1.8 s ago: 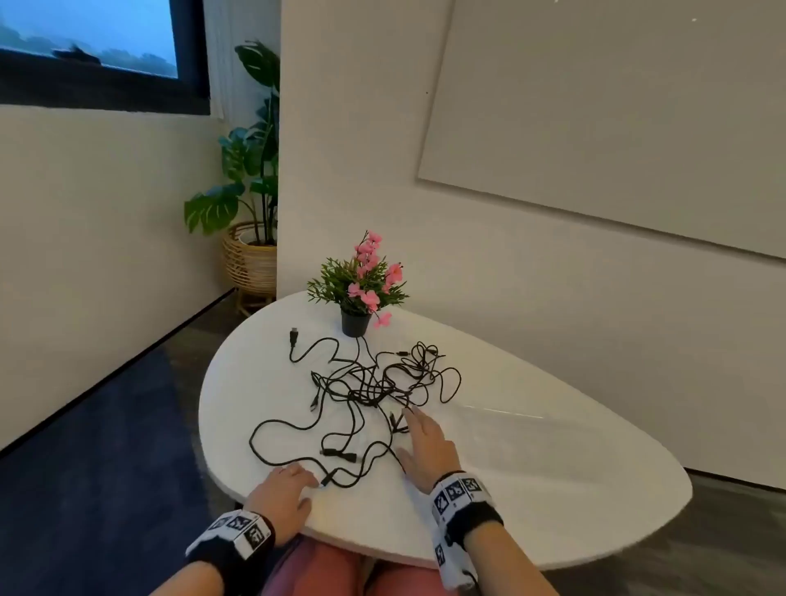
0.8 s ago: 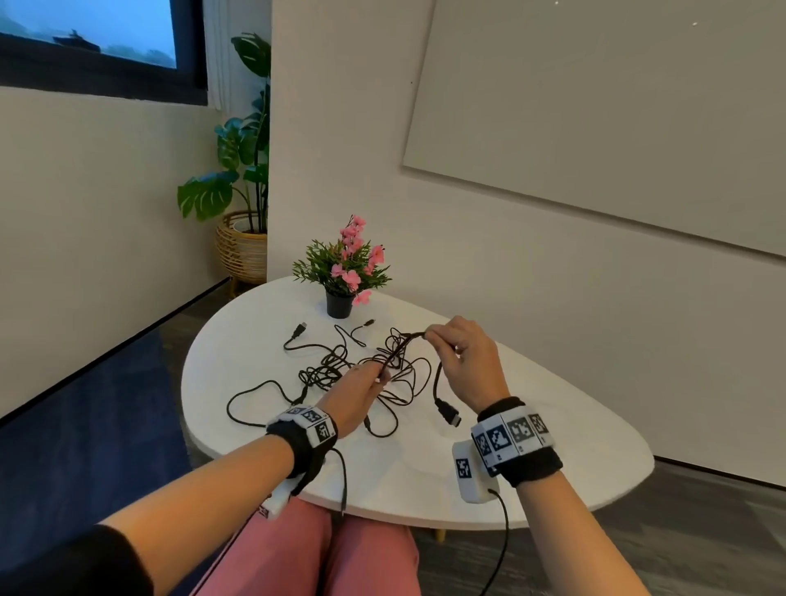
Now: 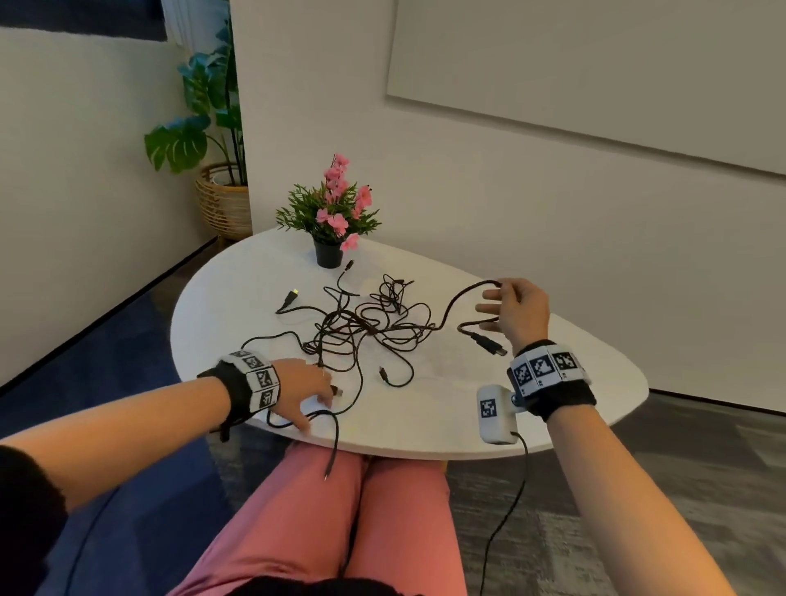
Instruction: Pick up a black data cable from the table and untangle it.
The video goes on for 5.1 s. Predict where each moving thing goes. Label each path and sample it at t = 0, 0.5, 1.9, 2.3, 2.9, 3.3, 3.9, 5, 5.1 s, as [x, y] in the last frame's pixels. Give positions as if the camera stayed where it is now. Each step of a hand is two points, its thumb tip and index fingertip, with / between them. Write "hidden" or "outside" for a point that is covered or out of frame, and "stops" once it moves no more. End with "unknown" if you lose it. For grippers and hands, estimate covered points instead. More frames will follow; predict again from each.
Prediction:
thick black data cable: [452, 302] [414, 339] [371, 334] [401, 269] [484, 240] [456, 250] [434, 263] [313, 285] [313, 286]
tangle of black cables: [350, 327] [356, 332] [308, 301] [322, 297] [286, 319] stops
left hand: [314, 429]/[327, 403] [342, 320]/[344, 313] [351, 323]/[368, 320] [331, 339]/[339, 303] [304, 456]/[307, 423] [297, 432]/[295, 421] [321, 313]/[305, 291] [272, 260]/[280, 260] [274, 259]/[283, 257]
right hand: [508, 287]/[494, 283] [425, 314]/[432, 333] [357, 315]/[359, 288] [402, 263]/[408, 268] [494, 225]/[498, 230] [468, 235]/[469, 245] [447, 254]/[445, 262] [361, 290]/[364, 259] [340, 301]/[342, 274]

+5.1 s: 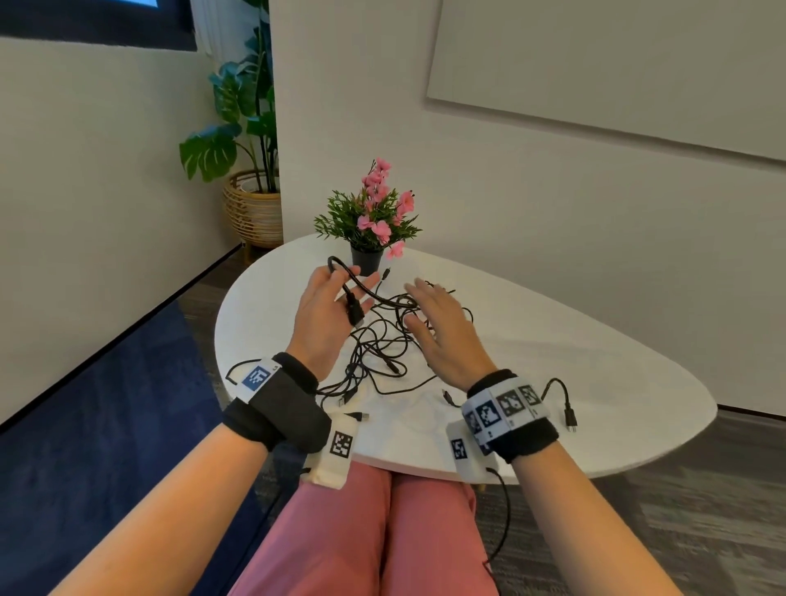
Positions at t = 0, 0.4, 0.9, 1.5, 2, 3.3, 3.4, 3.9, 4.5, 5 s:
thick black data cable: [381, 300] [375, 304] [385, 324] [385, 285] [357, 283] [373, 318] [363, 314] [326, 320] [375, 337] [357, 317]
left hand: [342, 271]/[354, 269] [336, 270]/[346, 258] [309, 274]/[313, 256] [366, 287]/[385, 301] [325, 272]/[354, 270] [384, 319]/[389, 343] [370, 302]/[388, 319] [315, 270]/[326, 284] [399, 350]/[382, 363] [345, 284]/[365, 290]
right hand: [407, 315]/[406, 285] [374, 335]/[381, 311] [430, 330]/[424, 333] [421, 299]/[428, 311] [399, 321]/[389, 322] [422, 310]/[420, 315] [413, 317]/[410, 328] [387, 357]/[392, 372] [406, 318]/[402, 316] [362, 367]/[374, 376]

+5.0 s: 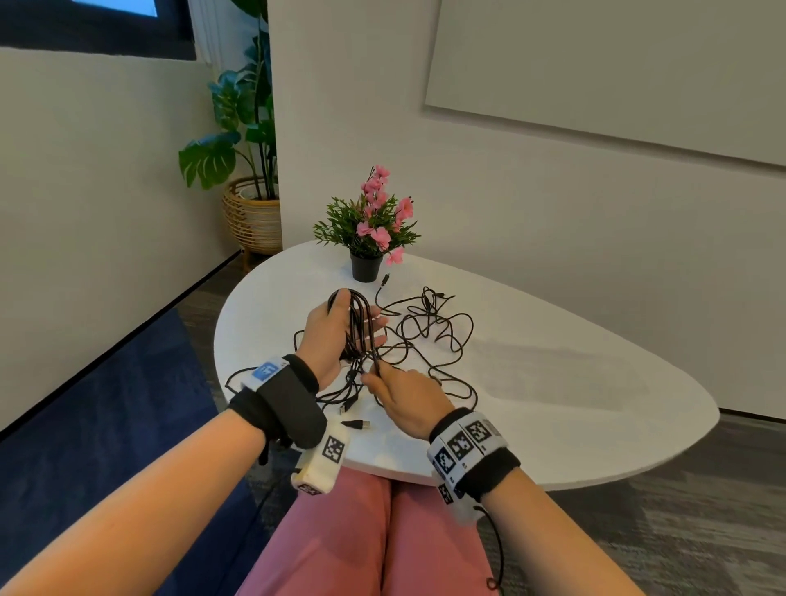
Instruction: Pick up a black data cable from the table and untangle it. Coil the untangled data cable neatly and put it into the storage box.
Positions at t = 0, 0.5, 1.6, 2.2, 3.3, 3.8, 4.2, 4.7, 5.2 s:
thick black data cable: [357, 324] [375, 343] [414, 371] [413, 368] [388, 334] [413, 332] [444, 352] [464, 367] [480, 372]
left hand: [345, 291]/[365, 296] [379, 310]/[377, 355] [431, 397]/[423, 333] [408, 383]/[409, 366] [390, 354]/[390, 343] [408, 355]/[411, 344] [441, 370]/[437, 365] [469, 386]/[458, 374] [470, 394]/[478, 387]
right hand: [363, 374]/[374, 383] [383, 357]/[380, 357] [418, 363]/[408, 358] [435, 355]/[416, 349] [396, 360]/[385, 339] [416, 347]/[420, 315] [440, 363]/[446, 336] [461, 356]/[461, 360] [474, 371]/[476, 365]

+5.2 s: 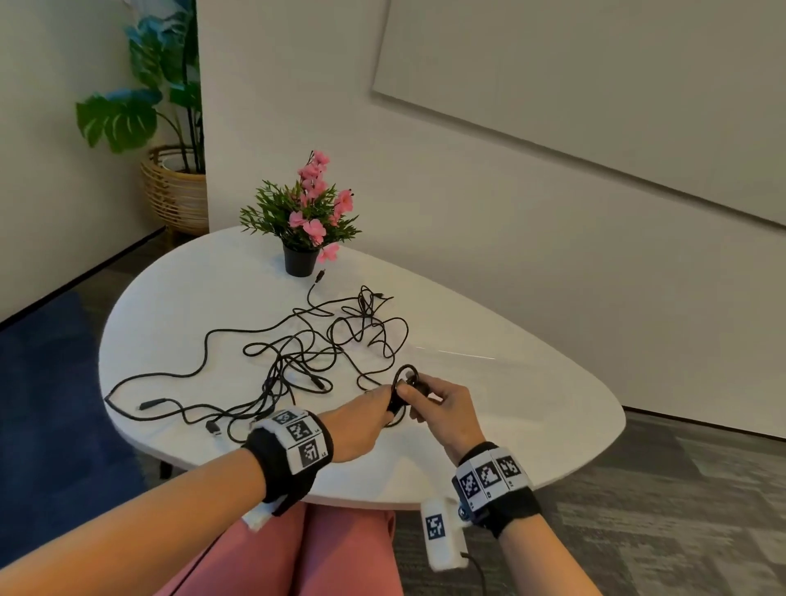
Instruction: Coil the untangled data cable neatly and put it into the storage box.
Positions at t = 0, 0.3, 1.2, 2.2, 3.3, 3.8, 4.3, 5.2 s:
thick black data cable: [405, 387] [399, 389] [394, 390] [365, 403] [339, 338] [341, 345] [368, 367] [468, 360]
left hand: [393, 411]/[403, 403] [377, 414]/[381, 400] [394, 394]/[395, 401] [384, 376]/[382, 414] [350, 345]/[349, 365] [346, 346]/[345, 359] [365, 381]/[364, 380] [393, 428]/[397, 411]
right hand: [399, 387]/[401, 380] [387, 378]/[391, 390] [405, 378]/[407, 369] [377, 361]/[365, 368] [372, 362]/[359, 343] [362, 389]/[344, 374] [361, 374]/[379, 334] [468, 344]/[475, 341]

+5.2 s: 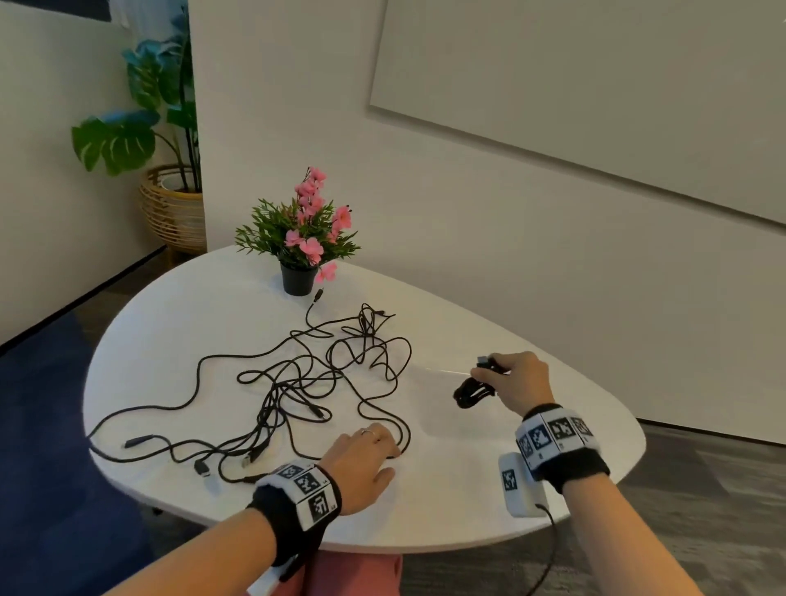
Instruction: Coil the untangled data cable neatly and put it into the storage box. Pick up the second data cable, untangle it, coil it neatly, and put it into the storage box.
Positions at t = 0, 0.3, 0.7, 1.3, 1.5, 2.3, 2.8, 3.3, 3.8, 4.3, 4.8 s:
thick black data cable: [475, 386] [449, 393] [442, 409] [437, 417] [439, 413] [442, 425] stops
thin black data cable: hidden hidden hidden hidden hidden hidden hidden hidden [362, 405] [346, 400] [414, 376]
left hand: [396, 463]/[401, 442] [396, 459]/[402, 439] [403, 461]/[405, 435] [388, 476]/[391, 456] [386, 489]/[392, 464] [384, 489]/[389, 468] [383, 489]/[388, 471] [375, 481]/[381, 464] [306, 469]/[312, 451] [335, 456]/[338, 397] [300, 443]/[289, 438]
right hand: [475, 368]/[483, 364] [438, 373]/[457, 356] [426, 399]/[444, 391] [443, 403]/[440, 412] [440, 408]/[451, 389] [434, 416]/[436, 410] [437, 417]/[437, 412] [433, 408]/[444, 404] [370, 468]/[362, 436] [360, 412]/[347, 399] [483, 356]/[472, 336]

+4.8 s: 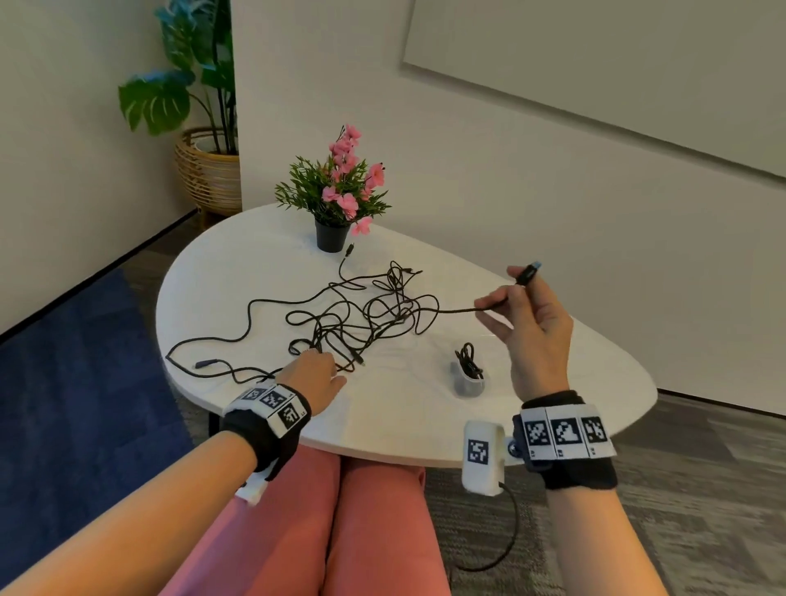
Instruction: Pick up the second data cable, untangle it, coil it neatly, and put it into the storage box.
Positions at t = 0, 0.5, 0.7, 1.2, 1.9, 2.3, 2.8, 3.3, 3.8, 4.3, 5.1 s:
thin black data cable: [448, 311] [431, 324] [443, 324] [389, 318] [464, 288] [555, 294] [400, 378] [577, 237] [502, 286] [514, 293] [363, 276]
tangle of black cables: [338, 326] [341, 323] [338, 322] [339, 309] [336, 314] [350, 314] [335, 318] [342, 326] [349, 332] [351, 328] [337, 341]
left hand: [344, 371]/[333, 368] [403, 356]/[414, 338] [369, 358]/[376, 366] [378, 312]/[395, 303] [368, 328]/[373, 340] [346, 312]/[355, 319] [381, 311]/[386, 311] [332, 334]/[340, 337] [379, 317]/[378, 281] [351, 297]/[361, 316] [312, 239]/[337, 253]
right hand: [514, 289]/[504, 271] [497, 276]/[482, 256] [568, 248]/[560, 219] [389, 332]/[404, 295] [524, 246]/[508, 247] [658, 267]/[645, 254] [389, 314]/[391, 327] [637, 221]/[626, 231] [540, 247]/[528, 255] [559, 266]/[539, 267] [363, 293]/[348, 296]

